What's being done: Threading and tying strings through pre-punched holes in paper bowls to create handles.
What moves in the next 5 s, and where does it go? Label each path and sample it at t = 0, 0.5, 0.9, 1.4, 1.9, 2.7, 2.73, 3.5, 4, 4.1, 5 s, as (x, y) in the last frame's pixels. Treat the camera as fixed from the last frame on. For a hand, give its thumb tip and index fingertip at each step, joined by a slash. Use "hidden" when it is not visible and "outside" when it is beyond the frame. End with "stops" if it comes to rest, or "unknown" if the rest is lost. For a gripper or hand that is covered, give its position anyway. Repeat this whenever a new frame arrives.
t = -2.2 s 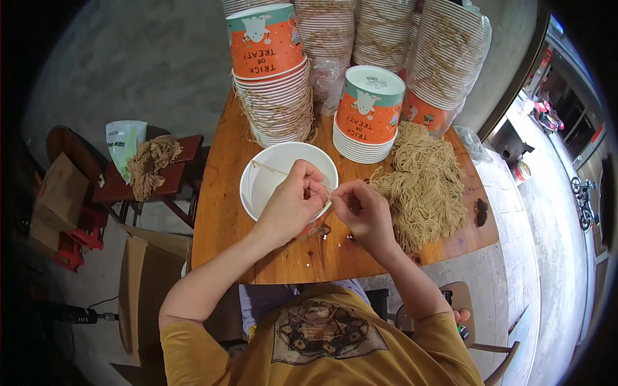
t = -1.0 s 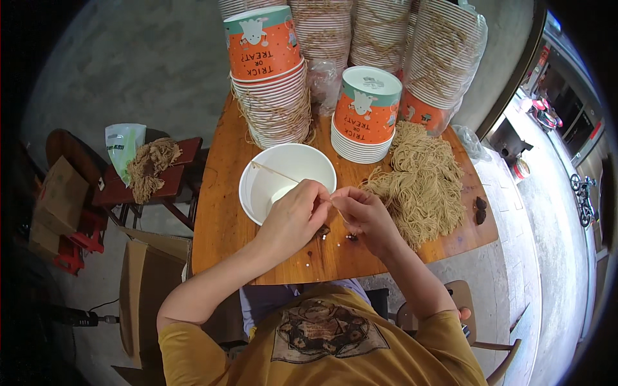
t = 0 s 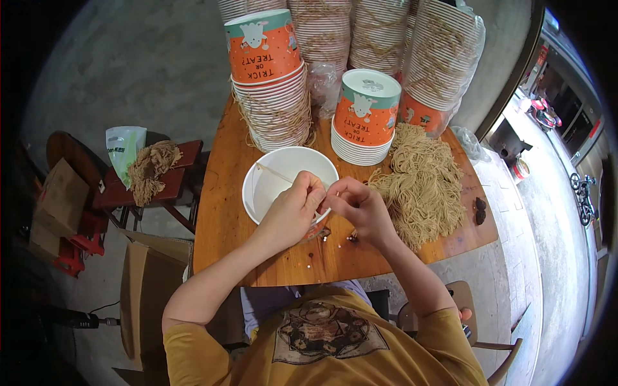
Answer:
orange Halloween paper bowl: (290, 189) (289, 191) (290, 191) (290, 187) (241, 79) (261, 20) (268, 19) (256, 48) (263, 44) stops
piece of twine: (283, 178) (291, 182) (293, 182) (300, 184) hidden hidden hidden hidden hidden hidden hidden
left hand: (319, 190)/(314, 193) (335, 213)/(323, 206) (334, 214)/(327, 200) (321, 223)/(322, 214) (207, 44)/(227, 42) (228, 25)/(230, 27) (232, 24)/(234, 26) (215, 68)/(223, 76) (221, 156)/(229, 154) (228, 169)/(236, 165) (342, 103)/(336, 101)
right hand: (328, 202)/(329, 196) (339, 190)/(337, 189) (336, 189)/(329, 182) (338, 175)/(331, 172) (384, 80)/(373, 70) (319, 47)/(312, 46) (322, 45)/(315, 44) (309, 74)/(305, 70) (456, 233)/(448, 237) (435, 283)/(431, 285) (392, 116)/(424, 89)

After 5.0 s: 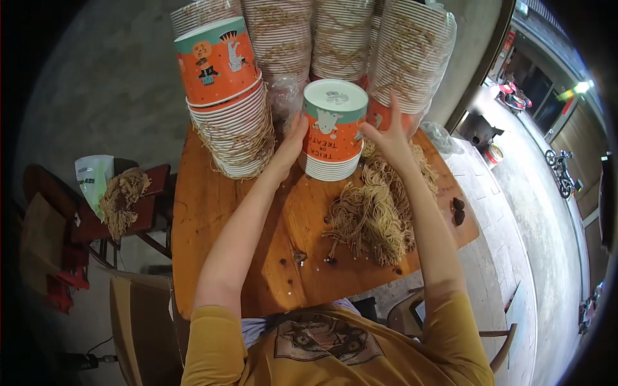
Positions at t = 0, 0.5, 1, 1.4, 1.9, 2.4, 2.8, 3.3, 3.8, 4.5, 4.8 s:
orange Halloween paper bowl: (334, 120) (327, 119) (328, 114) (329, 113) (333, 107) (329, 106) (330, 111) (326, 79) (338, 56) (234, 206) (233, 205)
left hand: (302, 118)/(296, 114) (319, 144)/(286, 122) (326, 163)/(290, 135) (322, 160)/(293, 134) (316, 150)/(292, 134) (309, 145)/(287, 128) (323, 116)/(297, 97) (309, 79)/(289, 75) (282, 47)/(284, 28) (239, 233)/(254, 200) (244, 237)/(255, 208)
right hand: (356, 128)/(388, 94) (324, 131)/(359, 95) (329, 127)/(363, 96) (328, 126)/(367, 96) (329, 119)/(368, 90) (329, 113)/(360, 85) (337, 111)/(361, 88) (355, 79)/(375, 64) (353, 85)/(391, 60) (334, 195)/(337, 194) (331, 211)/(331, 208)

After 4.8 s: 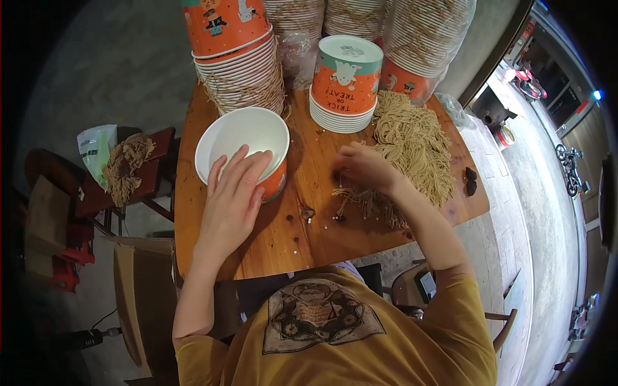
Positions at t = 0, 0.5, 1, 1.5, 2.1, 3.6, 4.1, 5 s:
piece of twine: hidden (349, 171) (324, 199) (323, 203) (277, 191) (274, 166) (266, 167) (271, 177)
left hand: (253, 189)/(267, 157) (235, 198)/(235, 165) (247, 237)/(252, 206) (237, 225)/(236, 221) (238, 186)/(244, 175) (237, 164)/(253, 146) (236, 166)/(239, 158) (253, 170)/(257, 162)
right hand: (345, 170)/(344, 166) (316, 179)/(315, 175) (257, 238)/(257, 223) (264, 223)/(263, 219) (286, 194)/(290, 198) (279, 171)/(280, 168) (270, 178)/(271, 175) (274, 183)/(274, 178)

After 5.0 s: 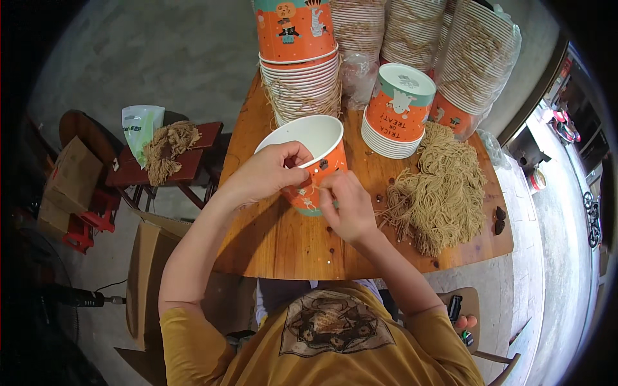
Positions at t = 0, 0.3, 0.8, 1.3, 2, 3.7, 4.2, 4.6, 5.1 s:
orange Halloween paper bowl: (303, 163) (304, 163) (305, 161) (305, 162) (309, 164) (302, 172) (303, 174) (298, 176) (276, 186)
piece of twine: (320, 187) (329, 173) (323, 175) (326, 172) (330, 179) (334, 188) (328, 185) (320, 184) (306, 191)
left hand: (305, 178)/(309, 171) (313, 180)/(319, 171) (314, 178)/(316, 172) (317, 182)/(324, 170) (327, 184)/(334, 181) (336, 177)/(340, 180) (339, 180)/(343, 179) (330, 191)/(333, 188) (304, 205)/(308, 201)
right hand: (321, 194)/(323, 189) (333, 184)/(340, 179) (333, 195)/(336, 190) (332, 188)/(340, 183) (335, 186)/(342, 184) (335, 202)/(340, 201) (334, 193)/(338, 187) (323, 189)/(330, 179) (300, 198)/(306, 192)

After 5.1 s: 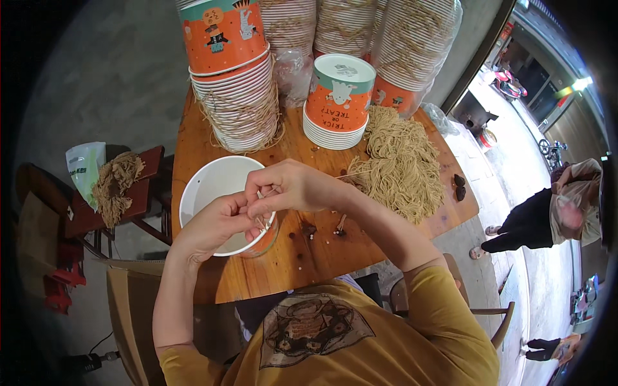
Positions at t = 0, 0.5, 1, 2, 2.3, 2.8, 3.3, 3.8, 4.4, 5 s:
orange Halloween paper bowl: (229, 207) (229, 208) (234, 202) (235, 195) stops
piece of twine: (261, 205) (265, 216) (307, 194) (303, 190) (285, 192) (289, 184) (294, 180) (289, 189) (287, 183) (284, 195)
left hand: (261, 219)/(265, 213) (263, 221)/(268, 219) (268, 213)/(270, 214) (278, 198)/(280, 201) (281, 196)/(283, 198) (283, 196)/(283, 197) (291, 183)/(288, 192) (281, 199)/(282, 193) (284, 194)/(282, 190) (278, 189)/(281, 189)
right hand: (256, 214)/(260, 205) (261, 209)/(264, 202) (513, 175)/(501, 150) (342, 194)/(339, 170) (291, 201)/(287, 183) (295, 190)/(293, 177) (296, 191)/(294, 166) (295, 191)/(302, 184) (292, 180)/(294, 174) (286, 199)/(293, 191)

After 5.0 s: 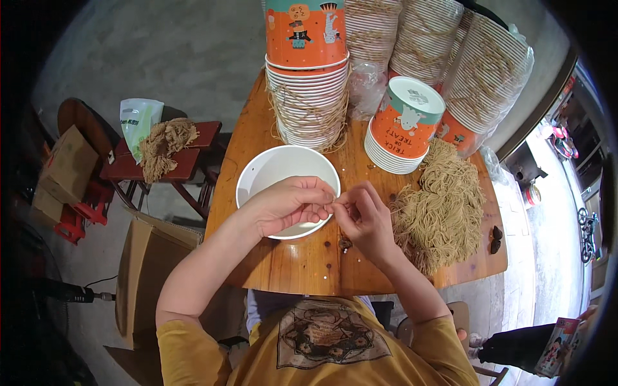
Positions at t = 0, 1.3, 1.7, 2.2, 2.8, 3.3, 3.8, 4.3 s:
left hand: (329, 196)/(332, 197) (328, 201)/(328, 203) (326, 207)/(327, 206) (330, 208)/(328, 201) (327, 208)/(325, 199) (327, 202)/(324, 196) (327, 203)/(324, 198) (317, 201)/(315, 189)
right hand: (334, 208)/(342, 202) (329, 221)/(330, 211) (342, 215)/(344, 204) (344, 209)/(347, 199) (337, 207)/(344, 202) stops

